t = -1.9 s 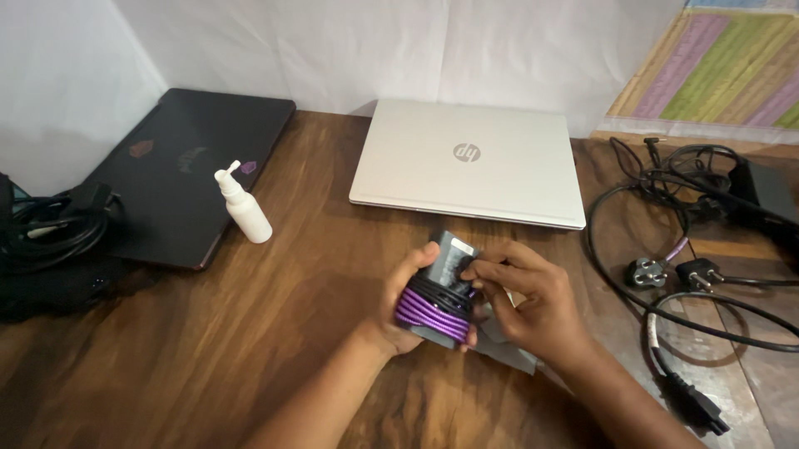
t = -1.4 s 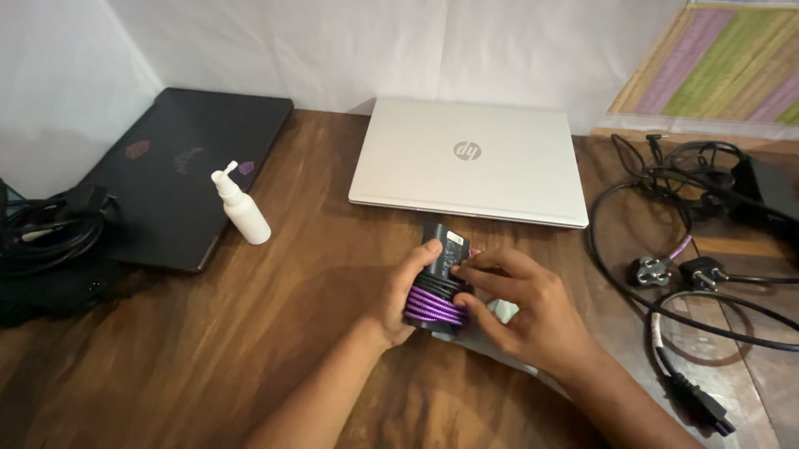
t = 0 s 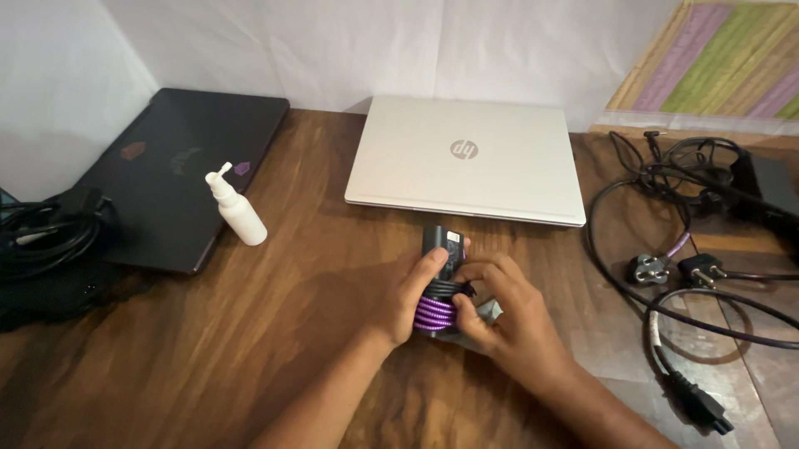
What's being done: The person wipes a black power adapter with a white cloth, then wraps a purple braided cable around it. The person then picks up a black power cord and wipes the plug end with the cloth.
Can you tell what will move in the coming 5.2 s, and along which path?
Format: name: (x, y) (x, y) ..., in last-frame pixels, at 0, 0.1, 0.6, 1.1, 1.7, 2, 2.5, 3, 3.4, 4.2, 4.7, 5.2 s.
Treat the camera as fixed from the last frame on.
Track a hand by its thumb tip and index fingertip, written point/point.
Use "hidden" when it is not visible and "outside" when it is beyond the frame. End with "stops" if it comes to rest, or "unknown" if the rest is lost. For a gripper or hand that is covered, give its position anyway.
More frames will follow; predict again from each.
black power adapter wrapped with purple cable: (439, 284) (439, 284) (440, 281) (438, 291) (437, 280) (429, 261) (448, 276) (462, 264) (457, 264) (465, 260) stops
left hand: (436, 252)/(463, 244) (435, 254)/(461, 244) (426, 246)/(467, 252) (433, 245)/(480, 271) (421, 242)/(465, 254) (419, 233)/(434, 219) (435, 242)/(458, 246) (457, 253)/(465, 267) (461, 254)/(463, 253) (469, 258)/(461, 246) (464, 253)/(449, 257) (457, 248)/(445, 242)
right hand: (457, 302)/(460, 278) (458, 302)/(462, 272) (474, 297)/(467, 273) (494, 296)/(473, 293) (489, 277)/(477, 253) (444, 322)/(470, 248) (422, 328)/(470, 232) (439, 313)/(486, 226) (481, 259)/(468, 241) (499, 251)/(473, 245) (483, 254)/(460, 250) (487, 256)/(461, 245)

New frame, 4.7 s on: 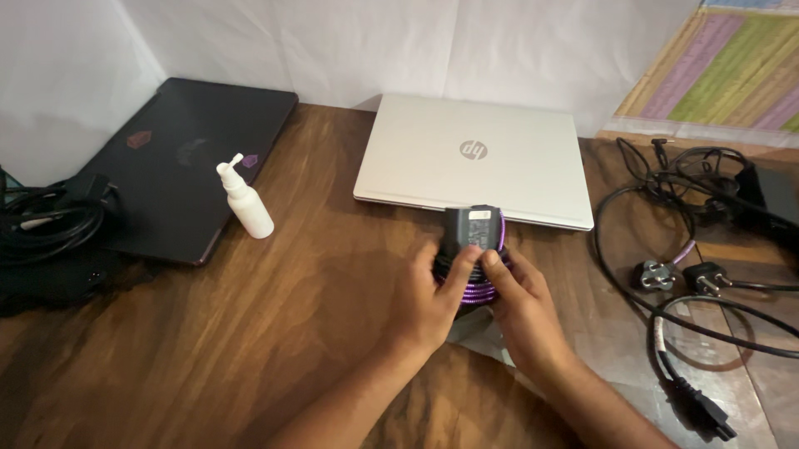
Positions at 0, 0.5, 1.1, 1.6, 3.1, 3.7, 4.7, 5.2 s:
black power adapter wrapped with purple cable: (474, 256) (473, 255) (473, 257) (472, 251) (429, 239) (433, 245) (472, 269) (485, 274)
white cleaning cloth: (478, 333) (478, 333) (478, 333) (478, 333) (469, 339) (471, 335) (489, 246) (515, 241)
left hand: (476, 251)/(460, 254) (470, 246)/(456, 240) (474, 250)/(455, 238) (466, 250)/(459, 228) (390, 215)/(432, 219) (395, 228)/(443, 225) (452, 248)/(464, 262) (484, 296)/(476, 235)
right hand: (493, 253)/(470, 248) (498, 255)/(471, 243) (493, 255)/(467, 245) (499, 252)/(470, 248) (481, 362)/(478, 334) (484, 309)/(486, 302) (512, 247)/(505, 239) (533, 250)/(526, 232)

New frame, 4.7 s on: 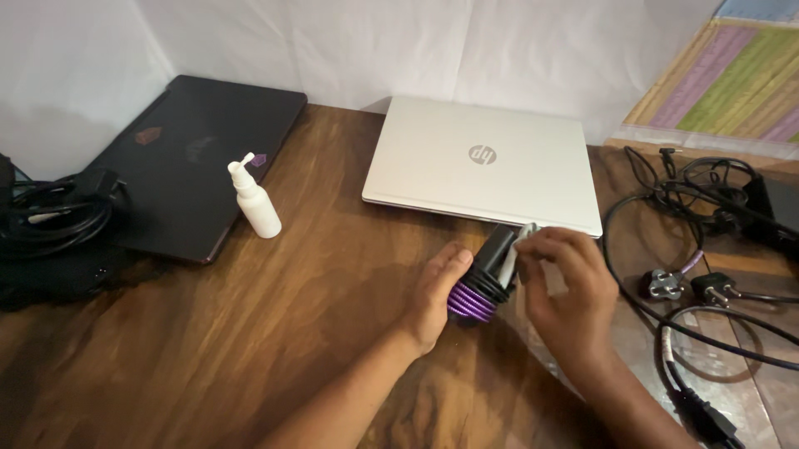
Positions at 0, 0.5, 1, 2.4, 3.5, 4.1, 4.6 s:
black power adapter wrapped with purple cable: (484, 274) (500, 280) (493, 261) (474, 278) (469, 259) (476, 253) (470, 265)
white cleaning cloth: (516, 253) (537, 249) hidden (505, 242) (496, 232) (500, 228) (493, 231)
left hand: (465, 254)/(476, 267) (499, 302)/(491, 241) (505, 287)/(471, 226) (464, 272)/(475, 250) (444, 238)/(458, 232) (455, 233)/(461, 207) (439, 226)/(457, 222)
right hand: (527, 254)/(521, 246) (547, 257)/(540, 239) (519, 265)/(505, 252) (501, 271)/(502, 225) (470, 321)/(513, 213) (497, 295)/(508, 211) (492, 288)/(503, 218)

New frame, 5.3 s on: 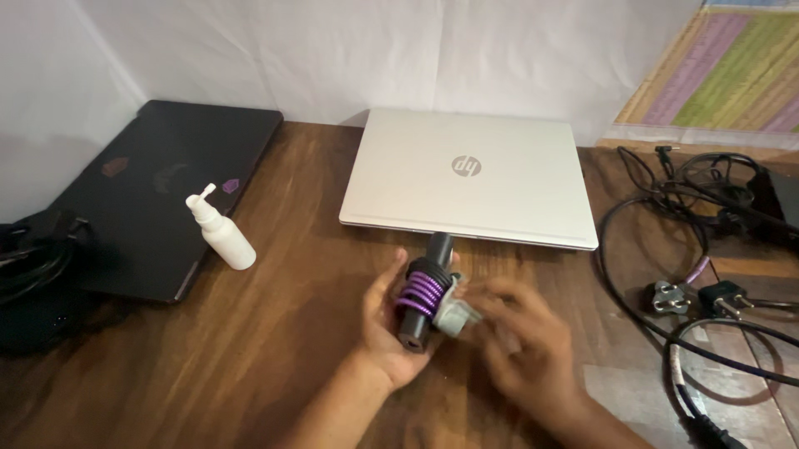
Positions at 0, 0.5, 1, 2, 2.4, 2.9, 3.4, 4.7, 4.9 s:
black power adapter wrapped with purple cable: (426, 292) (402, 289) (408, 288) (382, 303) (328, 339) (308, 341) (296, 356) stops
white cleaning cloth: (454, 313) (451, 316) (487, 344) (486, 400) stops
black power cord: (772, 307) (772, 307) (772, 307) (772, 307) (772, 307) (772, 307) (772, 307) (541, 248) (511, 246)
black power cord with purple band and white tag: (670, 338) (670, 338) (670, 338) (670, 338) (673, 334) (650, 377) (685, 416) stops
left hand: (394, 253)/(450, 257) (368, 248)/(438, 249) (375, 254)/(430, 243) (409, 274)/(383, 256) (361, 328)/(323, 299) (338, 332)/(301, 292) (483, 380)/(469, 315) (713, 333)/(762, 318) (713, 365)/(760, 337)
right hand: (478, 323)/(468, 283) (475, 326)/(461, 302) (497, 338)/(480, 318) (644, 345)/(657, 305) (667, 341)/(682, 304) (638, 379)/(626, 342) (697, 315)/(708, 267) outside (772, 203)/(780, 180)

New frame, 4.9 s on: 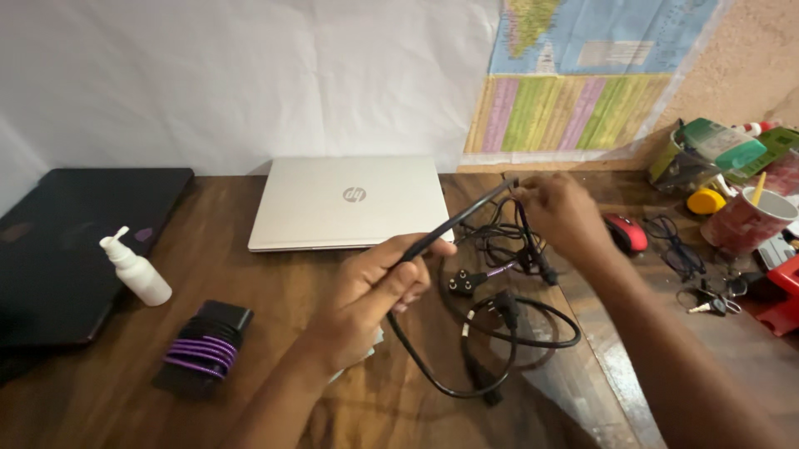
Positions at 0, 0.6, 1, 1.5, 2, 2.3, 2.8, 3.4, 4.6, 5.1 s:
white cleaning cloth: (370, 345) (370, 345) (370, 345) (370, 345) (370, 345) (360, 345) (346, 345) (360, 328) (416, 287) (424, 288)
black power cord: (407, 258) (370, 257) (363, 231) (386, 195) (440, 166) (449, 167) (384, 381) (386, 371) (396, 388) (383, 354)
left hand: (418, 265)/(448, 251) (360, 276)/(381, 273) (348, 281)/(319, 247) (471, 365)/(467, 335) (426, 273)/(417, 271) (357, 222)/(368, 231) (219, 226)/(269, 256) (244, 304)/(261, 318) (365, 305)/(367, 317) (370, 291)/(385, 307)
right hand: (520, 193)/(526, 179) (542, 167)/(540, 156) (559, 133)/(563, 118) (524, 183)/(516, 182) (515, 214)/(506, 212) (433, 266)/(426, 264) (369, 352)/(358, 328) (372, 329)/(370, 316) (419, 295)/(421, 279) (418, 300)/(421, 284)

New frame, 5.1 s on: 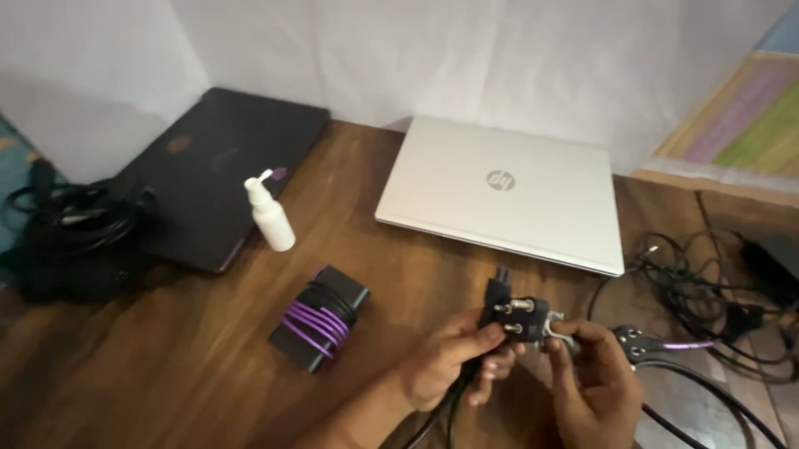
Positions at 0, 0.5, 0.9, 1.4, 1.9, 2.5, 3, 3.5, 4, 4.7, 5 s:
white cleaning cloth: (557, 331) (501, 321) (476, 348) (515, 344) (515, 340) (525, 321) (537, 333) (548, 340) (533, 306) (537, 308) (502, 327)
black power cord: (468, 372) (450, 332) (446, 420) (341, 352) (400, 338) (413, 348) (449, 418) (450, 407) (467, 399) (434, 370) (422, 350)
left hand: (496, 327)/(511, 351) (475, 330)/(474, 306) (456, 325)/(471, 320) (463, 329)/(491, 358) (476, 343)/(498, 379) (490, 370)/(500, 396) (476, 352)/(488, 344) (467, 356)/(444, 350) (495, 372)/(509, 361) (490, 363)/(504, 361) (479, 347)/(490, 352)
right hand: (548, 345)/(556, 325) (506, 358)/(522, 303) (501, 358)/(496, 331) (535, 343)/(537, 329) (526, 356)/(518, 339) (532, 362)/(518, 345) (507, 356)/(528, 312) (509, 348)/(541, 309) (504, 348)/(534, 305) (540, 330)/(540, 296) (509, 342)/(507, 323)

